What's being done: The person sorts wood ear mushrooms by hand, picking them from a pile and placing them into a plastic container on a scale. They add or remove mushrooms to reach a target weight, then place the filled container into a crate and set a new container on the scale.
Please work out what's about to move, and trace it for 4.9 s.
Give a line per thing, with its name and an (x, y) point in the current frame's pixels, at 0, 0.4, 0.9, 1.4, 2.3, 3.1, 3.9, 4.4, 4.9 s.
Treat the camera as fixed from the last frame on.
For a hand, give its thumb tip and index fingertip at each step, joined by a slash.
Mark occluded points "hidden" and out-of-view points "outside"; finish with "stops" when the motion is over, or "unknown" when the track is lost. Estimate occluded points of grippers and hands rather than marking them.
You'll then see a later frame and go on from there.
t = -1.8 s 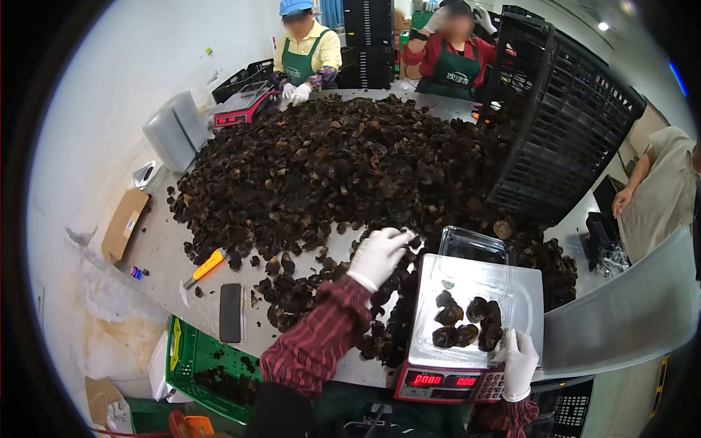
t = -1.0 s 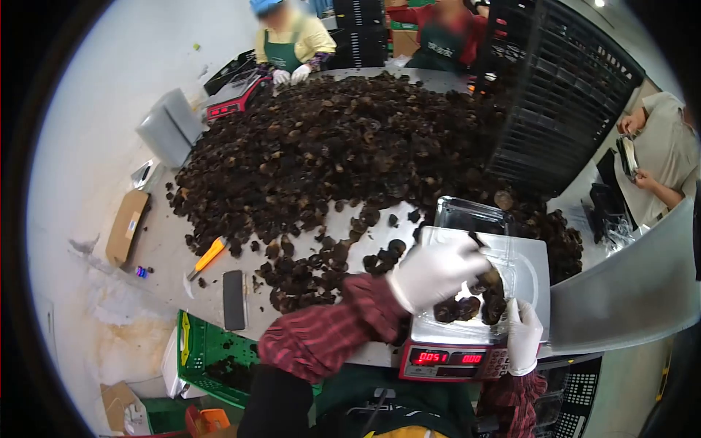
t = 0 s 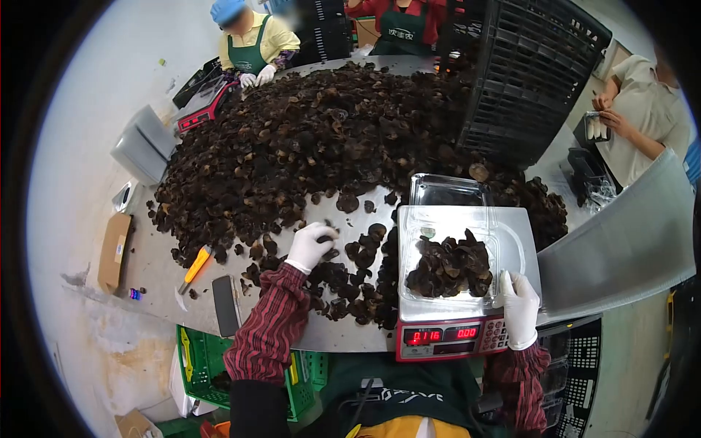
left hand: (333, 245)/(336, 237) (456, 277)/(451, 268) (341, 290)/(347, 270) (341, 262)/(348, 255) (326, 268)/(326, 246) (348, 264)/(350, 257) (367, 245)/(374, 227) (362, 254)/(370, 237) (468, 279)/(492, 248)

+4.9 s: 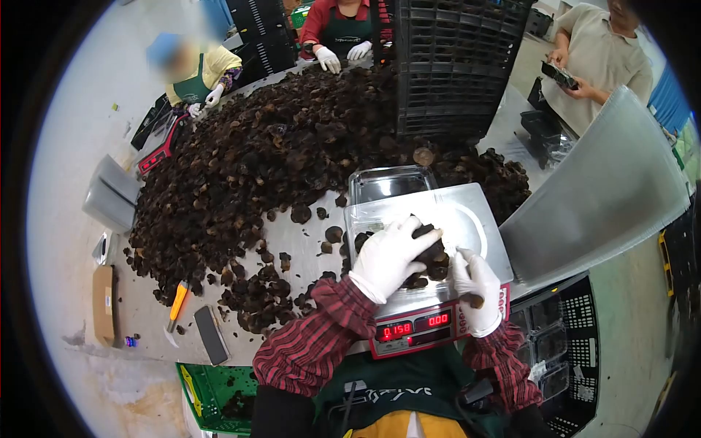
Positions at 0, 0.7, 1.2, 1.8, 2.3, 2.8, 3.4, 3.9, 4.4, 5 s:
clear plastic clamshell container: (400, 246) (395, 245) (405, 256) (414, 266) (566, 375) (523, 390) hidden hidden hidden hidden
left hand: (420, 267)/(437, 232) (359, 205)/(352, 179) (360, 288)/(352, 270) (361, 302)/(348, 272) (398, 332)/(403, 299) (363, 332)/(371, 316) (328, 253)/(333, 243) (381, 197)/(385, 187) (311, 250)/(315, 236) (313, 196)/(310, 181)
right hand: (455, 267)/(462, 251) (433, 251)/(434, 234) (461, 264)/(446, 273) (457, 284)/(454, 281) (587, 378)/(585, 378) (535, 393)/(535, 400) (641, 313)/(643, 308) (682, 197)/(682, 184) (676, 152)/(671, 181) (675, 146)/(670, 186)

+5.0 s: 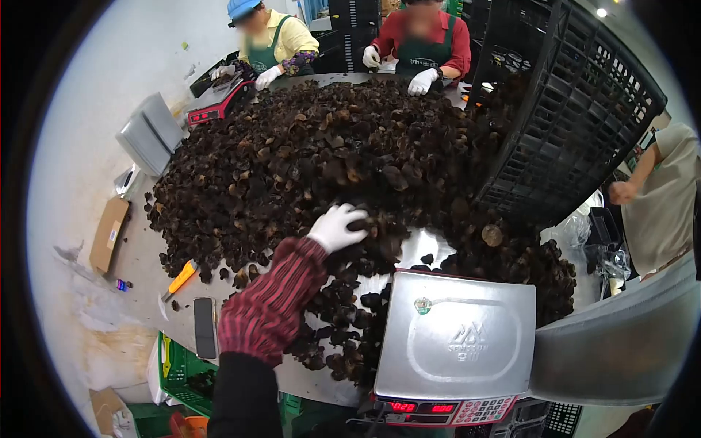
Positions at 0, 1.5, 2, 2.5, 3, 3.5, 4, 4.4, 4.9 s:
clear plastic clamshell container: hidden hidden hidden hidden (471, 330) (457, 331) (443, 326) (444, 328) (442, 335)

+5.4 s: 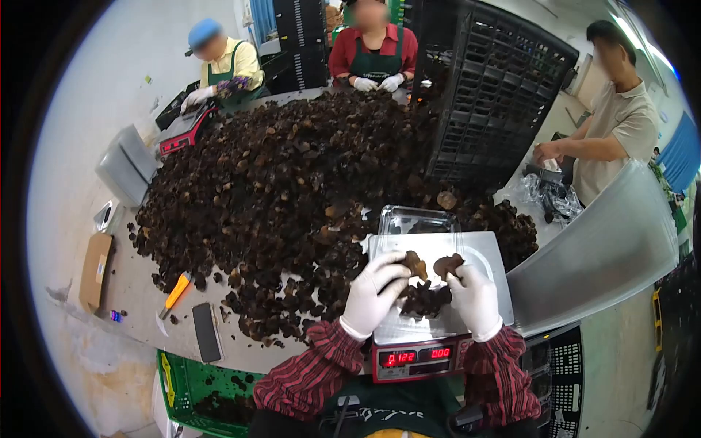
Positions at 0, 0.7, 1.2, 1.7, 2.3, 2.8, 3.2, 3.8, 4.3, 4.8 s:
large brown wood ear mushroom: (413, 265) (391, 263) (410, 273) (384, 276) (348, 340) (284, 371) hidden hidden hidden hidden
small tan-brown wood ear mushroom: (448, 265) (483, 245) (500, 254) (461, 263) (419, 271) (435, 274) (450, 276) stops
left hand: (405, 286)/(407, 277) (376, 258)/(383, 251) (405, 271)/(409, 260) (355, 260)/(391, 253) (337, 311)/(359, 307) (277, 354)/(291, 361) (244, 348)/(235, 324) (310, 268)/(307, 246) (296, 319)/(300, 301) (310, 314)/(313, 295)
right hand: (447, 278)/(454, 276) (483, 257)/(483, 260) (495, 266)/(496, 266) (427, 267)/(428, 250) (420, 270)/(419, 268) (433, 308)/(427, 292) (508, 302)/(504, 300) (469, 318)/(473, 306) (493, 309)/(489, 312) (493, 309)/(489, 309)

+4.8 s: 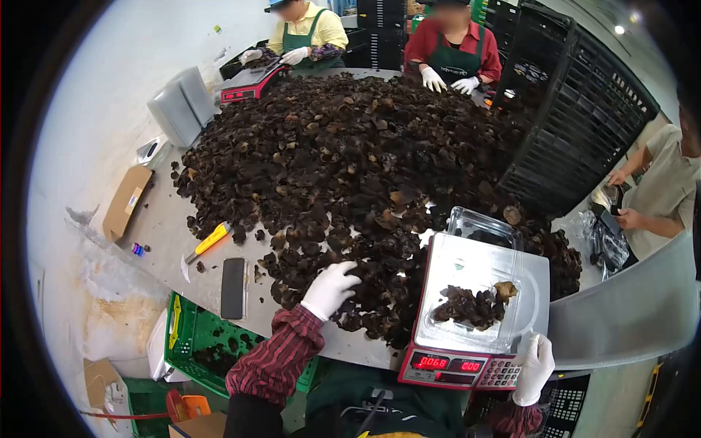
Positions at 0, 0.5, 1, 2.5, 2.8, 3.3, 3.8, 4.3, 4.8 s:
left hand: (351, 296)/(361, 277) (468, 314)/(480, 295) (379, 293)/(385, 272) (255, 333)/(257, 331) (316, 304)/(315, 280) (338, 281)/(340, 274) (494, 321)/(512, 300) (367, 284)/(376, 272) (472, 303)/(483, 294)
right hand: (533, 336)/(529, 335) (511, 298)/(517, 287) (542, 316)/(538, 310) (543, 311)/(533, 308) (541, 324)/(532, 322) (523, 323)/(529, 316) (508, 318)/(511, 309) (516, 296)/(520, 291) (522, 303)/(523, 298)

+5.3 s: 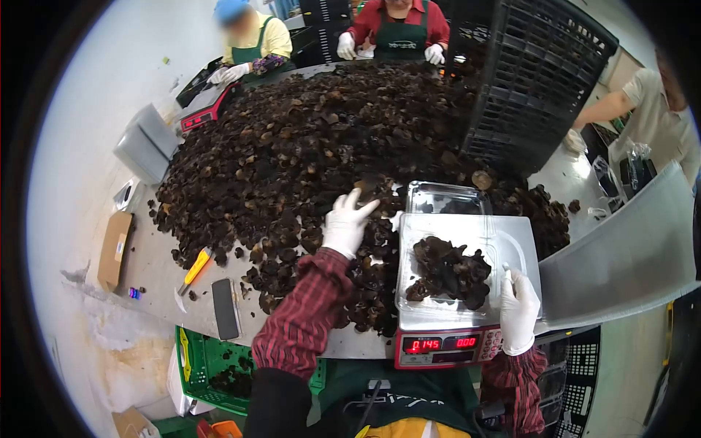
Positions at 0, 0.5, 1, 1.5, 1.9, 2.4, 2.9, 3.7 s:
broad brown wood ear mushroom: (367, 188) (411, 254) (423, 279) (423, 279) hidden hidden hidden hidden
left hand: (364, 220)/(373, 210) (383, 261)/(399, 257) (377, 264)/(395, 255) (360, 242)/(364, 232) (434, 284)/(445, 263) (446, 296)/(453, 272) (367, 282)/(370, 276) (443, 242)/(443, 225)
right hand: (506, 277)/(506, 268) (503, 281)/(502, 277) (509, 283)/(506, 280) (517, 290)/(514, 285) (507, 292)/(506, 287) (498, 290)/(500, 283) (513, 294)/(509, 291) (493, 298)/(504, 289)

